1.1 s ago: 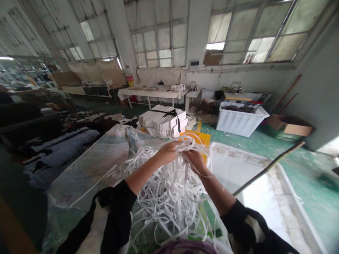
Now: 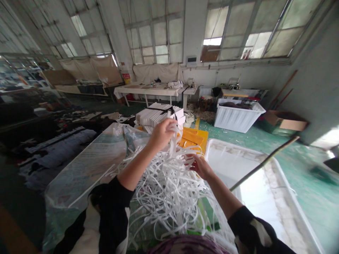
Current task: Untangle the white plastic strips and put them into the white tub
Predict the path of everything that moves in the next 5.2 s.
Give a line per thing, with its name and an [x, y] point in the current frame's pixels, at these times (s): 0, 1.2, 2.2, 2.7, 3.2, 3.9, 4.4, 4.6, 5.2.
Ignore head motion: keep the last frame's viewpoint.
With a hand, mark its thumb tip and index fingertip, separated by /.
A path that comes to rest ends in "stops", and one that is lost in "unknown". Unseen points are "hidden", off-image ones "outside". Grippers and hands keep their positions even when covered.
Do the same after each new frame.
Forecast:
few white plastic strips: hidden [177, 186] [237, 187] hidden hidden hidden hidden hidden hidden
few white plastic strips: hidden hidden hidden [177, 197] [180, 144] [231, 187] hidden hidden hidden
bunch of white plastic strips: hidden hidden hidden hidden hidden hidden [190, 177] [194, 178] [220, 173]
left hand: [171, 132]/[177, 124] [174, 192]/[173, 184] [176, 202]/[172, 187] [176, 200]/[179, 197] [180, 150]/[182, 147] [182, 193]/[181, 182] unknown
right hand: [192, 155]/[186, 158] [184, 186]/[180, 183] [231, 186]/[232, 183] [178, 196]/[175, 196] [176, 163]/[173, 151] [225, 184]/[223, 178] [197, 182]/[194, 180] [204, 175]/[202, 176] [224, 161]/[221, 163]

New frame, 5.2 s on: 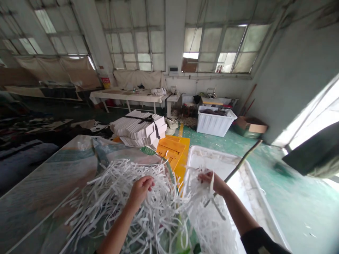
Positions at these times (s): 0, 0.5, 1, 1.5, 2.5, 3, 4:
bunch of white plastic strips: [195, 190] [210, 205] [225, 209] [225, 209] hidden hidden hidden
few white plastic strips: hidden hidden hidden hidden [180, 196] [177, 180] [163, 197]
left hand: [153, 179]/[154, 182] [177, 180]/[178, 183] [220, 200]/[218, 196] [223, 207]/[223, 201] [171, 193]/[172, 194] [149, 178]/[149, 178] [164, 190]/[162, 196]
right hand: [200, 175]/[198, 177] [227, 184]/[229, 188] [240, 198]/[236, 188] [234, 196]/[232, 199] [187, 188]/[185, 193] [195, 160]/[192, 161] [166, 194]/[164, 201]

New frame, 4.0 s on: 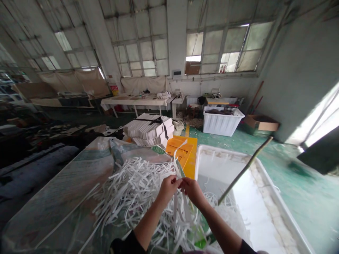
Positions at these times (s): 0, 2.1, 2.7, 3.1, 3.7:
few white plastic strips: hidden [174, 199] [180, 201] [188, 204] [188, 207]
left hand: [180, 178]/[178, 184] [178, 200]/[176, 206] [180, 201]/[182, 204] [188, 206]/[188, 210] [186, 205]/[185, 206]
right hand: [181, 183]/[180, 189] [206, 204]/[205, 205] [216, 227]/[198, 223] [209, 252]/[196, 247] [188, 204]/[189, 209]

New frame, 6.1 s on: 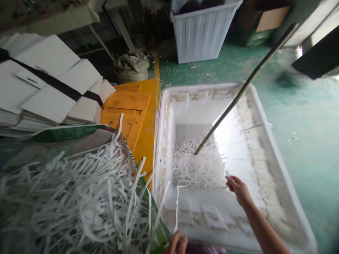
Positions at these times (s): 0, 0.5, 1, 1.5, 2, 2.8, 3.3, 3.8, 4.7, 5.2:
bunch of white plastic strips: hidden hidden [136, 230] outside outside hidden hidden hidden hidden hidden
right hand: [227, 177]/[226, 179] [213, 187]/[216, 188] [164, 206]/[166, 196] [104, 230]/[106, 231] outside unknown

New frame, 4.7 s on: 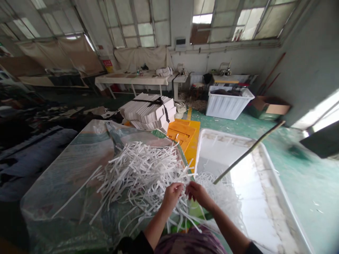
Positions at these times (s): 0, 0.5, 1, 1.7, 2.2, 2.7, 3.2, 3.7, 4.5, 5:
few white plastic strips: [185, 188] [184, 208] [177, 213] [184, 201] [190, 194] [190, 193] [191, 193] [186, 193] stops
left hand: [182, 185]/[183, 186] [178, 195]/[178, 196] unknown
right hand: [189, 186]/[189, 191] [230, 180]/[230, 176] [190, 219]/[188, 215] [184, 199]/[188, 207] outside [213, 221]/[211, 235] [190, 188]/[193, 194] [188, 189]/[185, 194] [187, 191]/[187, 198] [185, 192]/[183, 197]

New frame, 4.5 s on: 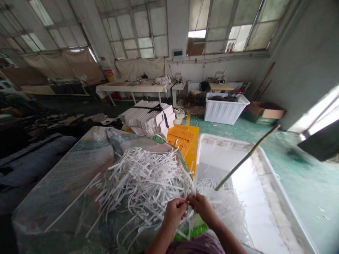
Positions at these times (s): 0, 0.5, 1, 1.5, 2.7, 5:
few white plastic strips: [190, 200] [188, 198] [203, 200] [194, 199] [245, 193] hidden
left hand: [189, 202]/[188, 206] [185, 201]/[186, 205] [169, 188]/[169, 191] [196, 198]/[193, 202] [191, 207]/[193, 204] [171, 162]/[174, 157]
right hand: [188, 196]/[189, 203] [186, 196]/[185, 202] [201, 194]/[202, 198] [199, 199]/[194, 200] [240, 198]/[238, 194] [174, 166]/[173, 165]

